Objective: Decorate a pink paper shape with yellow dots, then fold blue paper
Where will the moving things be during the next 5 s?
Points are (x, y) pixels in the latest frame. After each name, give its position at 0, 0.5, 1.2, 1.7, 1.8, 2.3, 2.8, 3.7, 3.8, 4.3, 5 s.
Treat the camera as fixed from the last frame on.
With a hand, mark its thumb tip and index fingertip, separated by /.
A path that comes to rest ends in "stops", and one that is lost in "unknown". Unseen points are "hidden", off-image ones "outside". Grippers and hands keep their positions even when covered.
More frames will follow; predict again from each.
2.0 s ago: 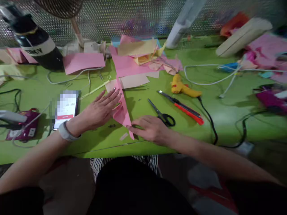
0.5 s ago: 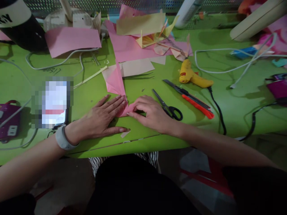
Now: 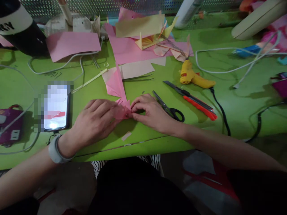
pink folded paper glasses: (121, 97) (119, 94) (118, 93) (118, 92) (118, 93) (117, 93) stops
left hand: (121, 123)/(124, 108) (125, 129)/(124, 123) (123, 127)/(125, 122) (124, 128)/(128, 119) (124, 128)/(128, 118) (124, 127)/(126, 121) (125, 128)/(126, 120) (125, 129)/(127, 120) (126, 130)/(127, 120) (126, 131)/(127, 121) (127, 128)/(128, 121)
right hand: (127, 114)/(133, 117) (127, 115)/(132, 115) (127, 109)/(131, 111) (128, 108)/(131, 110) (127, 107)/(131, 109) (130, 109)/(124, 104) (129, 113)/(124, 106) (132, 131)/(126, 115) (132, 131)/(126, 115) (131, 132)/(128, 117) (131, 131)/(128, 114)

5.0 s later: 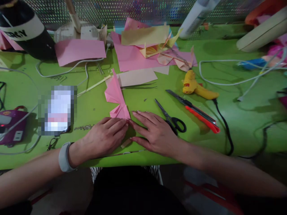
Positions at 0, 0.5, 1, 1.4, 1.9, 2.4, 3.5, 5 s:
pink folded paper glasses: (118, 100) (118, 99) (117, 99) (117, 100) (117, 101) (118, 102) (118, 101) (108, 113)
left hand: (127, 136)/(129, 129) (127, 136)/(130, 126) (126, 136)/(130, 122) (126, 136)/(128, 125) (129, 142)/(126, 127) (118, 145)/(122, 128) (136, 128)/(120, 138) (101, 130)/(107, 126)
right hand: (131, 139)/(129, 121) (132, 134)/(127, 117) (135, 127)/(127, 118) (133, 122)/(140, 126) (131, 124)/(141, 127) (128, 126)/(141, 127) (126, 123)/(140, 124) (131, 99)/(117, 85)

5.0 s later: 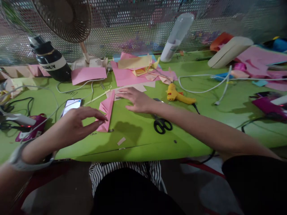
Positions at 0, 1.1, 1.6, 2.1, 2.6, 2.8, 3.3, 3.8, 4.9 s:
pink folded paper glasses: (107, 111) (108, 112) (117, 117) (118, 114) (119, 115) (119, 115) (118, 113) (122, 109) (124, 107)
left hand: (102, 122)/(106, 121) (82, 106)/(87, 110) (104, 87)/(112, 79) (117, 128)/(120, 123) (117, 128)/(120, 122) (117, 128)/(120, 122) (116, 127)/(120, 122) (122, 129)/(123, 126) (125, 137)/(125, 128)
right hand: (126, 106)/(115, 96) (130, 122)/(132, 121) (136, 132)/(126, 124) (126, 134)/(122, 136) (125, 145)/(123, 142) (124, 146)/(123, 142) (120, 140)/(121, 139) (125, 131)/(123, 127) (129, 125)/(128, 127)

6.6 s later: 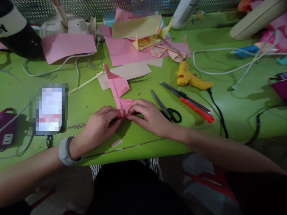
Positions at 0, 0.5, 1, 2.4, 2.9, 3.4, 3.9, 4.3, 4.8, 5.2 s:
left hand: (122, 120)/(123, 119) (116, 122)/(123, 118) (118, 125)/(118, 125) (115, 123)/(122, 117) (115, 126)/(124, 116) (124, 132)/(127, 118) stops
right hand: (126, 117)/(129, 117) (127, 114)/(128, 116) (130, 111)/(130, 114) (139, 112)/(128, 110) (140, 116)/(130, 112) (145, 111)/(130, 108) (144, 115)/(130, 111) stops

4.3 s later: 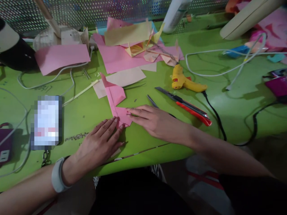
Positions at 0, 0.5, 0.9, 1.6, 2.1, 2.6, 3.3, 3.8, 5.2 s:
left hand: (123, 143)/(124, 126) (122, 142)/(124, 127) (121, 143)/(124, 127) (123, 142)/(124, 126) (119, 144)/(121, 127) (120, 149)/(119, 127) (120, 151)/(119, 128) (117, 135)/(112, 128) (121, 132)/(106, 139)
right hand: (142, 122)/(127, 119) (142, 122)/(127, 119) (141, 122)/(128, 119) (128, 147)/(124, 125) (127, 147)/(125, 124) (122, 128)/(133, 135) (131, 128)/(139, 131) (123, 127)/(133, 131) (124, 128)/(135, 132)

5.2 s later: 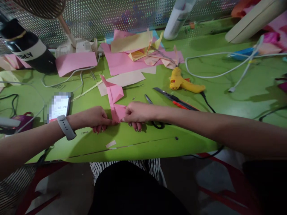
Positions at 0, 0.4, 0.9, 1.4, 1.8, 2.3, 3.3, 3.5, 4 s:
pink folded paper glasses: (115, 102) (114, 103) (110, 97) (112, 79) (110, 79) (108, 82) (112, 92) (113, 92) (115, 93)
left hand: (118, 125)/(104, 130) (116, 121)/(106, 122) (113, 105)/(108, 109) (55, 74)/(71, 67) (60, 79)/(71, 76) (83, 89)/(80, 81) (92, 96)/(85, 84) (93, 95)/(91, 87) (96, 99)/(97, 96)
right hand: (121, 122)/(130, 126) (121, 115)/(130, 119) (119, 116)/(116, 108) (129, 74)/(133, 73) (127, 81)/(131, 79) (137, 72)/(132, 76) (132, 87)/(130, 69) (132, 86)/(129, 73) (133, 89)/(130, 75)

